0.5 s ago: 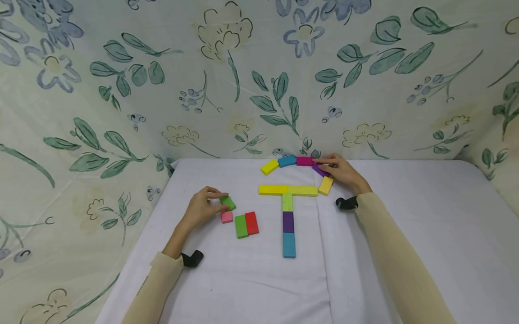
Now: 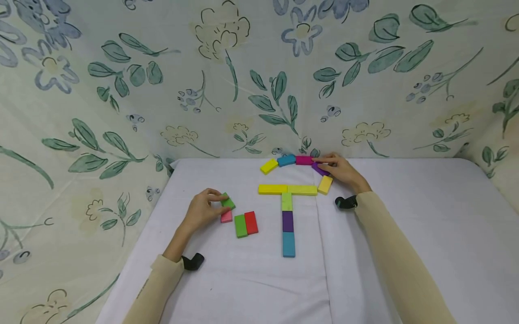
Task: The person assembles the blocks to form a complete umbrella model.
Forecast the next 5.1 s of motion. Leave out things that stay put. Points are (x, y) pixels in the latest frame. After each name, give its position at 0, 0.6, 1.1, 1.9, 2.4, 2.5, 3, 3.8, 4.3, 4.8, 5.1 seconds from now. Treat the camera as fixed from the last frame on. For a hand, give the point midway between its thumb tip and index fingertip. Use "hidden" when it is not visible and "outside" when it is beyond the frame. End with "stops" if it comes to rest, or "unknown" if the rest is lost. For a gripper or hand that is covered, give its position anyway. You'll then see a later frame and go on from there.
green block: (228, 202) (227, 199) (228, 198) (247, 176) (254, 179) stops
left hand: (232, 204) (230, 202) (231, 199) (250, 178) (258, 179) stops

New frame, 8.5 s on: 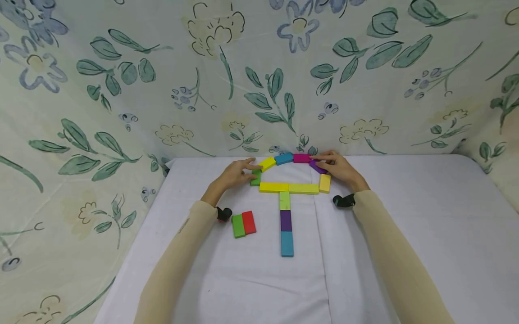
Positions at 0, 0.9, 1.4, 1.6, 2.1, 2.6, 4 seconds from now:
right hand: (319, 160) (319, 160) (316, 168) (302, 188) (289, 220) (289, 223) (288, 229)

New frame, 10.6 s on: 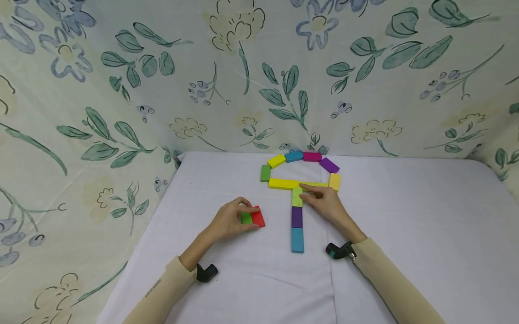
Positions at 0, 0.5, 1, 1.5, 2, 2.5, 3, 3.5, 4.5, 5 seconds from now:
red block: (258, 217) (257, 219) (257, 220) (259, 223) (262, 226) (268, 239) (283, 258) (287, 260) stops
left hand: (262, 220) (262, 222) (262, 222) (263, 223) (265, 226) (272, 238) (286, 257) (291, 261) stops

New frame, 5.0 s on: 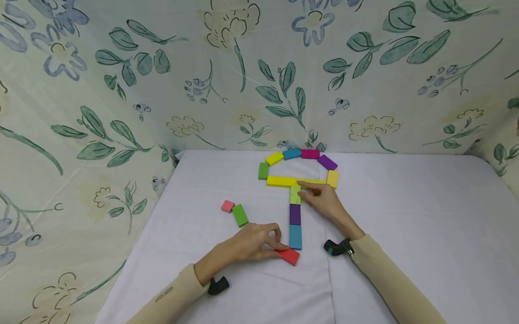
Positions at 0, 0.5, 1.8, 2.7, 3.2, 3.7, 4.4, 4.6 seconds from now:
green block: (240, 215) (240, 215) (240, 215) (240, 215) (241, 217) (240, 216) (243, 227) (245, 229)
left hand: (288, 255) (287, 255) (286, 255) (278, 243) (249, 218) (245, 219) (246, 225) (247, 226)
right hand: (302, 188) (302, 188) (302, 188) (304, 196) (301, 239) (295, 250) stops

